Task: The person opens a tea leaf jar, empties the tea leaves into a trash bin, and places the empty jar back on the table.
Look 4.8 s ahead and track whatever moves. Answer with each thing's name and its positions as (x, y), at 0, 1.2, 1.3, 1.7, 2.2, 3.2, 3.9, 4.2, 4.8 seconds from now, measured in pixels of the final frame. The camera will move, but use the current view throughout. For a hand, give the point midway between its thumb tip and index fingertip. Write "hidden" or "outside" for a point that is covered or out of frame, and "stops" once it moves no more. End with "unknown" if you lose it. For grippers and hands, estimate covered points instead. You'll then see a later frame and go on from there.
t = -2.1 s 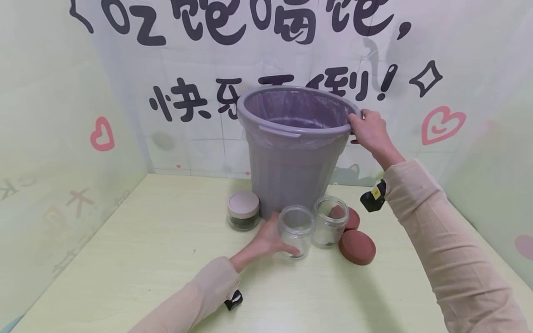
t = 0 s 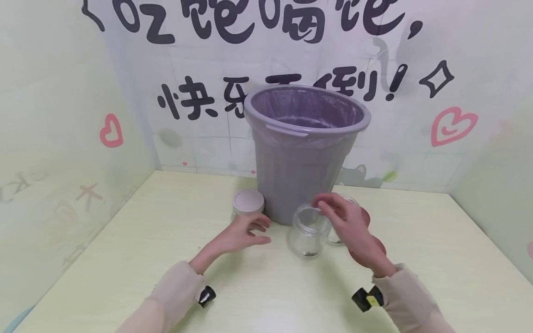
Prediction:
glass tea leaf jar: (248, 215) (250, 218) (250, 218) (250, 222) (256, 242) (276, 271) (286, 281) stops
pale pink jar lid: (248, 201) (249, 202) (249, 202) (251, 206) (254, 223) (276, 251) (287, 260) stops
left hand: (263, 230) (239, 209) (239, 209) (239, 211) (245, 227) (269, 259) (279, 269) stops
right hand: (308, 203) (252, 210) (251, 210) (254, 212) (256, 225) (270, 250) (275, 260) stops

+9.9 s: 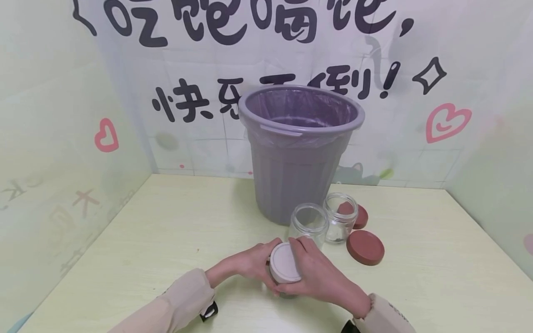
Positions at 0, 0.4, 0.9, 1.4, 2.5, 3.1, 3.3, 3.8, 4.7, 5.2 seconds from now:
glass tea leaf jar: (284, 284) (285, 285) (285, 285) (288, 273) (278, 261) (277, 261) (275, 257) (256, 239) (210, 115) (236, 70)
pale pink jar lid: (286, 264) (286, 263) (288, 262) (325, 267) (340, 263) (337, 256) (337, 257) (341, 259) stops
left hand: (275, 274) (276, 274) (278, 270) (276, 273) (265, 261) (269, 262) (266, 260) (249, 236) (203, 116) (226, 75)
right hand: (275, 264) (276, 265) (278, 264) (309, 267) (332, 265) (330, 261) (331, 259) (345, 216) (347, 114) (335, 110)

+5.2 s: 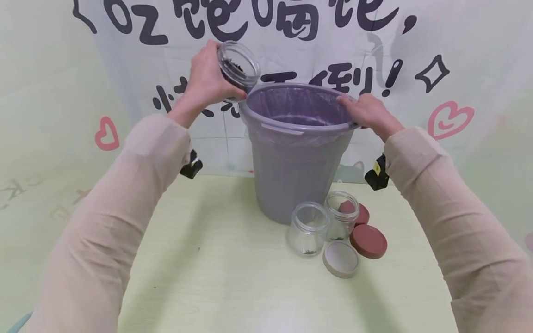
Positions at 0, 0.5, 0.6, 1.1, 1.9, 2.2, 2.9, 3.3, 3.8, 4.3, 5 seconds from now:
glass tea leaf jar: (237, 68) (262, 65) (266, 66) (273, 71) (283, 74) (285, 72) (289, 71) (295, 67) (291, 77) (289, 83) (288, 84)
left hand: (227, 73) (250, 66) (253, 67) (257, 66) (267, 63) (272, 58) (284, 59) (292, 65) (294, 81) (287, 88) (287, 87)
right hand: (337, 108) (343, 117) stops

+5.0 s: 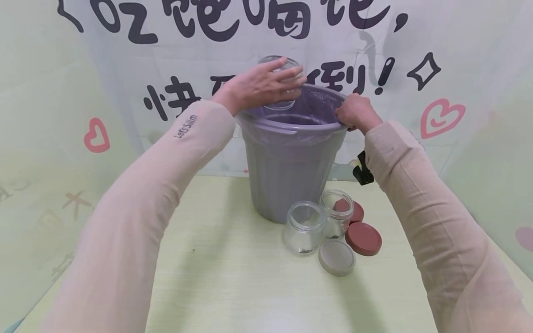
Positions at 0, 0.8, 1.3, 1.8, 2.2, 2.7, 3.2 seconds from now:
glass tea leaf jar: (280, 82) (270, 72) (250, 57) (216, 61) (202, 99) (219, 173) (248, 220)
left hand: (279, 86) (258, 70) (241, 61) (210, 62) (197, 101) (212, 174) (242, 219)

